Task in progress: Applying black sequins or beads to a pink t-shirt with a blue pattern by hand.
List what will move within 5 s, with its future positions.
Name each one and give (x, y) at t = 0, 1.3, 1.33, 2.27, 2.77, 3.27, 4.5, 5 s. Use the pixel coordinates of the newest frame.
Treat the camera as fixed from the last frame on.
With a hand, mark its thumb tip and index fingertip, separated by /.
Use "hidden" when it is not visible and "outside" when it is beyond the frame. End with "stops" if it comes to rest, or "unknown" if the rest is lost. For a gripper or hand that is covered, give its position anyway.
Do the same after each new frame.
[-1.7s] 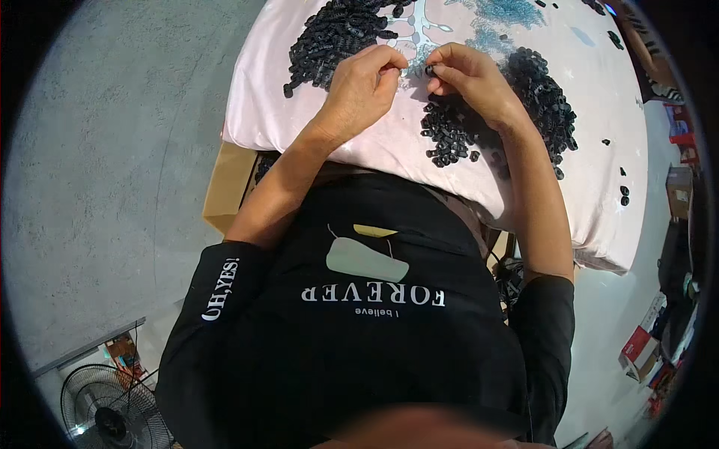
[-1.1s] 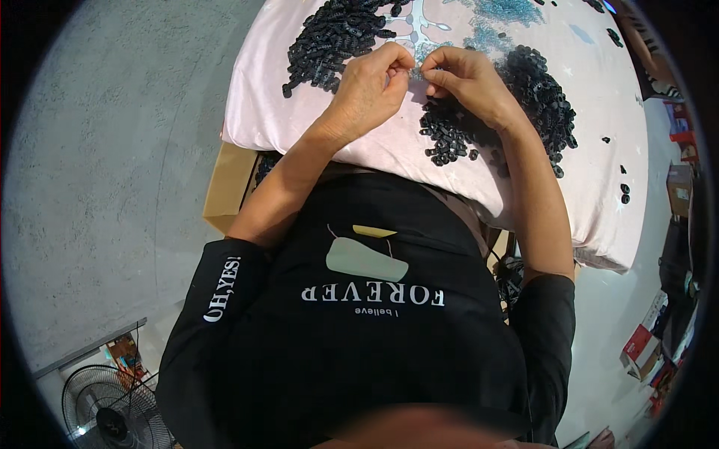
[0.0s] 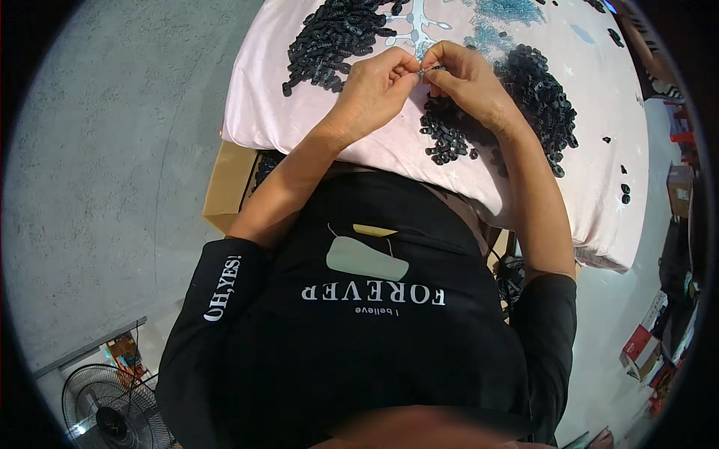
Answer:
small black plastic clip body: (425, 73) (430, 71) (430, 69) (448, 51) (441, 60) (437, 67) (440, 54) (434, 64)
small black plastic clip cap: hidden hidden hidden hidden hidden hidden (425, 107) (425, 64)
left hand: (415, 79)/(416, 69) (412, 92)/(414, 90) (412, 96)/(414, 93) (421, 84)/(417, 84) (420, 69)/(416, 65) (426, 67)/(422, 64) (422, 107)/(425, 102) (418, 69)/(420, 62)
right hand: (427, 76)/(423, 71) (432, 68)/(427, 55) (433, 66)/(428, 55) (454, 51)/(447, 42) (447, 58)/(439, 52) (442, 61)/(434, 58) (446, 55)/(438, 50) (440, 64)/(432, 60)

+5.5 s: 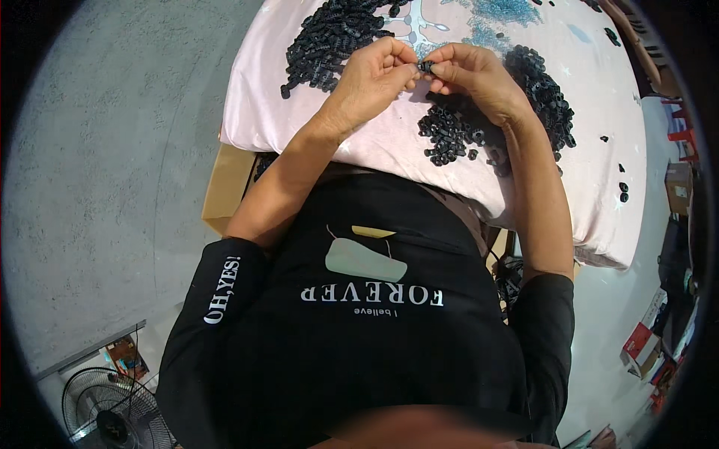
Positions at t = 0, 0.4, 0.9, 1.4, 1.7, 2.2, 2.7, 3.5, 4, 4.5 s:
small black plastic clip body: (428, 66) (424, 69) (423, 67) (427, 68) (429, 67) (427, 68) (423, 73) (427, 71) (429, 80) (431, 86)
small black plastic clip cap: (421, 66) (419, 70) (419, 67) (423, 70) (417, 66) (419, 68) (420, 74) (425, 72) (428, 82) (430, 87)
left hand: (415, 69)/(418, 65) (414, 73)/(414, 68) (413, 74)/(413, 67) (421, 79)/(419, 68) (414, 72)/(409, 66) (413, 71)/(413, 69) (416, 79)/(413, 77) (423, 79)/(419, 72) (424, 98)/(435, 74) (434, 101)/(439, 81)

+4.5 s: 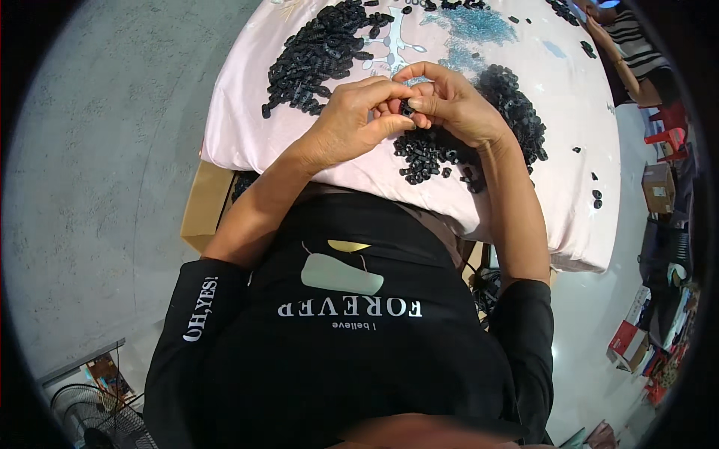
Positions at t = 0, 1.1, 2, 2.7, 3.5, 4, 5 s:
small black plastic clip body: (407, 108) (365, 74) stops
small black plastic clip body: hidden hidden (395, 123) (403, 82) (414, 77) hidden hidden
left hand: (409, 122)/(414, 103) (334, 78)/(333, 63) (393, 121)/(395, 114) (388, 86)/(390, 86) (368, 117)/(368, 115) (355, 80)/(358, 76) (369, 114)/(370, 115)
right hand: (408, 100)/(396, 83) (431, 64)/(424, 63) (425, 70)/(419, 67) (409, 82)/(405, 84) (416, 78)/(409, 75) (414, 102)/(408, 92) (407, 111)/(405, 99)

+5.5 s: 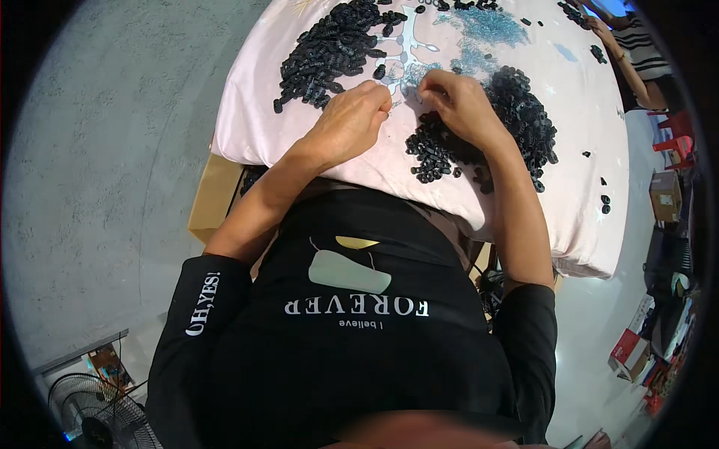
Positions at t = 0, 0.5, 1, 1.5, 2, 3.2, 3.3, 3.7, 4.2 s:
left hand: (382, 111)/(381, 108) (383, 116)/(383, 110) (385, 114)/(381, 109) (385, 109)/(383, 106) (396, 99)/(396, 98) (400, 80)/(405, 77) (388, 77)/(392, 73) (369, 96)/(373, 94) (398, 123)/(398, 113)
right hand: (424, 97)/(424, 90) (434, 87)/(430, 77) (444, 86)/(440, 79) (435, 93)/(429, 82) (433, 96)/(434, 86) (456, 77)/(444, 55) (460, 75)/(447, 55) (444, 73)/(429, 61) (470, 61)/(455, 49)

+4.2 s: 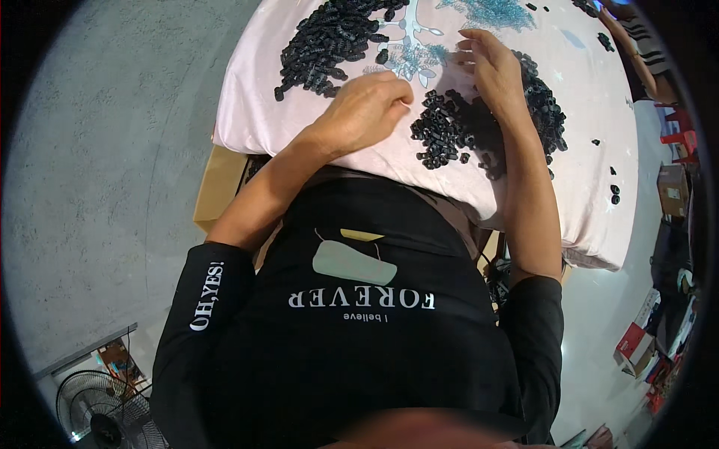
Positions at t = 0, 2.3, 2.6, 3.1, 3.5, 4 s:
small black plastic clip body: hidden (426, 61) (427, 61) (425, 66) (420, 72) (419, 76)
left hand: (403, 107)/(403, 98) (410, 63)/(410, 63) (388, 102)/(383, 99) (397, 78)/(394, 77) (407, 77)/(406, 75) (411, 75)/(409, 75)
right hand: (476, 44)/(460, 33) (428, 64)/(422, 62) (433, 61)/(423, 57) (431, 66)/(420, 62) (427, 69)/(415, 68) (425, 74)/(414, 72)

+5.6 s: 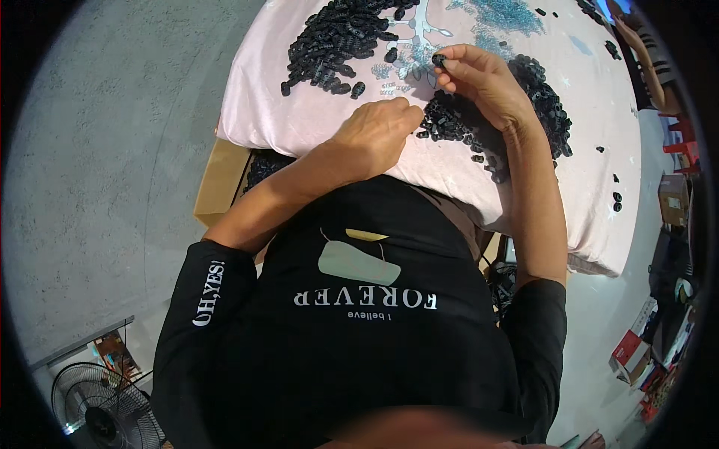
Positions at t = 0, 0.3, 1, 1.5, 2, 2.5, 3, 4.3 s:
small black plastic clip body: (438, 61) (438, 58) (430, 68) (428, 69) stops
small black plastic clip cap: (419, 121) (410, 114) (422, 66) stops
left hand: (402, 130)/(408, 125) (400, 115)/(414, 111) (415, 65)/(417, 58) (410, 67)/(415, 63) (412, 76)/(413, 75) (411, 68)/(413, 67) stops
right hand: (446, 61)/(437, 58) (446, 61)/(438, 55) (436, 69)/(428, 65) (436, 69)/(428, 65) (433, 70)/(426, 68) (434, 67)/(425, 64) stops

